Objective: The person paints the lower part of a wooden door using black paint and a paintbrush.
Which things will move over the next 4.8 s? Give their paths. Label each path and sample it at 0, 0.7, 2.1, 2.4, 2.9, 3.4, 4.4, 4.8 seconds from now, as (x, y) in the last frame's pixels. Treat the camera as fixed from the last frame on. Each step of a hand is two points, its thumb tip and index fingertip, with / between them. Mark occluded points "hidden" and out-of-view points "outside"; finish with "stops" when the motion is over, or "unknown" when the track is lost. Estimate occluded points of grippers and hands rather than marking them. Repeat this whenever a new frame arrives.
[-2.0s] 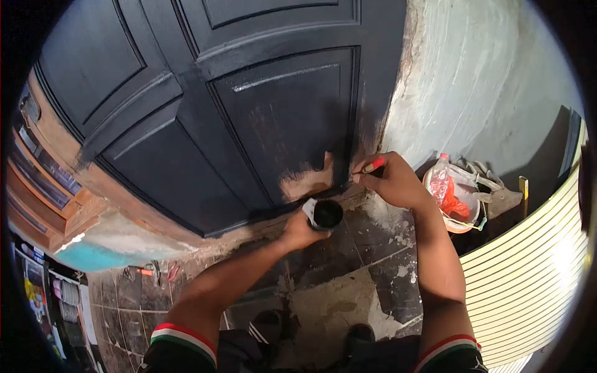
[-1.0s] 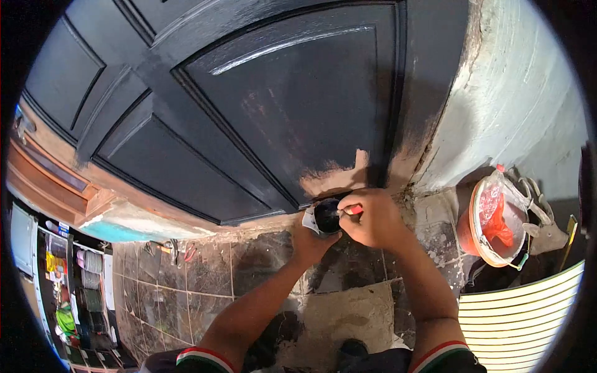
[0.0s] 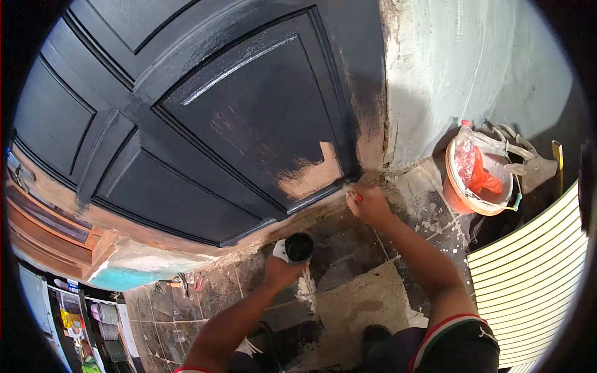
cut plastic cup of black paint: (298, 247) (270, 285) (263, 233) (261, 227) (246, 247) (252, 247) stops
red-tipped paintbrush: (352, 193) (354, 188) (339, 165) (353, 194) (359, 195) (350, 198) (313, 217) (356, 198)
left hand: (309, 262)/(294, 242) (280, 303)/(271, 277) (273, 253)/(271, 227) (269, 243)/(265, 220) (254, 266)/(249, 239) (260, 265)/(250, 235) (255, 268)/(245, 238) (256, 269)/(246, 238)
right hand: (350, 197)/(348, 189) (353, 195)/(351, 184) (346, 168)/(343, 169) (352, 189)/(354, 192) (360, 189)/(359, 195) (349, 189)/(348, 189) (308, 215)/(314, 210) (350, 195)/(353, 191)

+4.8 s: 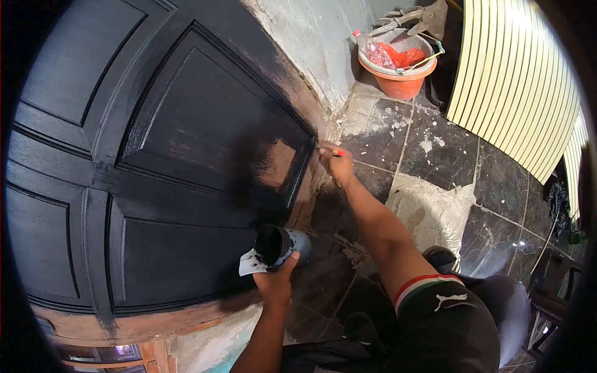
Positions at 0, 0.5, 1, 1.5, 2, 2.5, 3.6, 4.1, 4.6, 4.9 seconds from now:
cut plastic cup of black paint: (279, 246) (279, 243) (278, 242) (281, 242) (278, 245) (276, 247) (270, 247) stops
red-tipped paintbrush: (326, 149) (315, 190) (303, 208) (313, 189) (327, 159) (331, 141) (320, 162) (318, 162) (269, 136) (310, 178)
right hand: (321, 151)/(320, 147) (307, 192)/(304, 187) (299, 212)/(296, 208) (306, 190)/(303, 187) (318, 162)/(317, 159) (329, 145)/(329, 142) (317, 157)/(323, 161) (308, 161)/(308, 165) (259, 136)/(260, 133) (306, 176)/(308, 174)

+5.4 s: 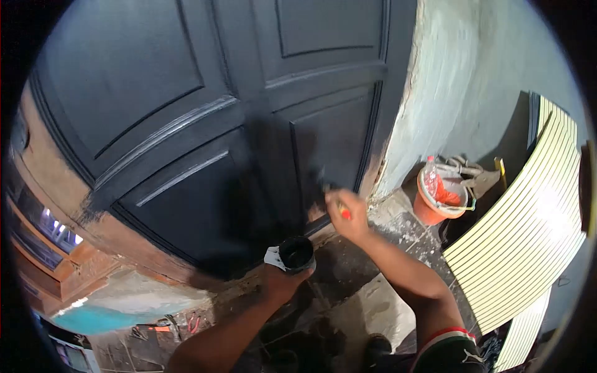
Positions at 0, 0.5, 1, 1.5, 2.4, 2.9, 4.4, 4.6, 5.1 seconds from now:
cut plastic cup of black paint: (296, 255) (288, 262) (291, 266) (293, 266) (286, 259) (296, 254) (288, 253) (289, 255) (293, 257)
red-tipped paintbrush: (334, 198) (329, 167) (339, 155) (345, 173) (347, 197) (327, 244) (343, 193) (352, 192) (352, 176)
left hand: (314, 269)/(298, 250) (304, 279)/(286, 261) (308, 283)/(287, 258) (310, 284)/(291, 259) (302, 276)/(279, 250) (304, 271)/(281, 239) (304, 271)/(283, 250) (306, 270)/(284, 248) (308, 273)/(286, 250)
right hand: (330, 197)/(329, 195) (324, 174)/(323, 168) (332, 155)/(325, 151) (338, 168)/(331, 166) (337, 192)/(335, 198) (322, 246)/(324, 238) (334, 188)/(339, 189) (344, 189)/(347, 190) (344, 169)/(345, 174)

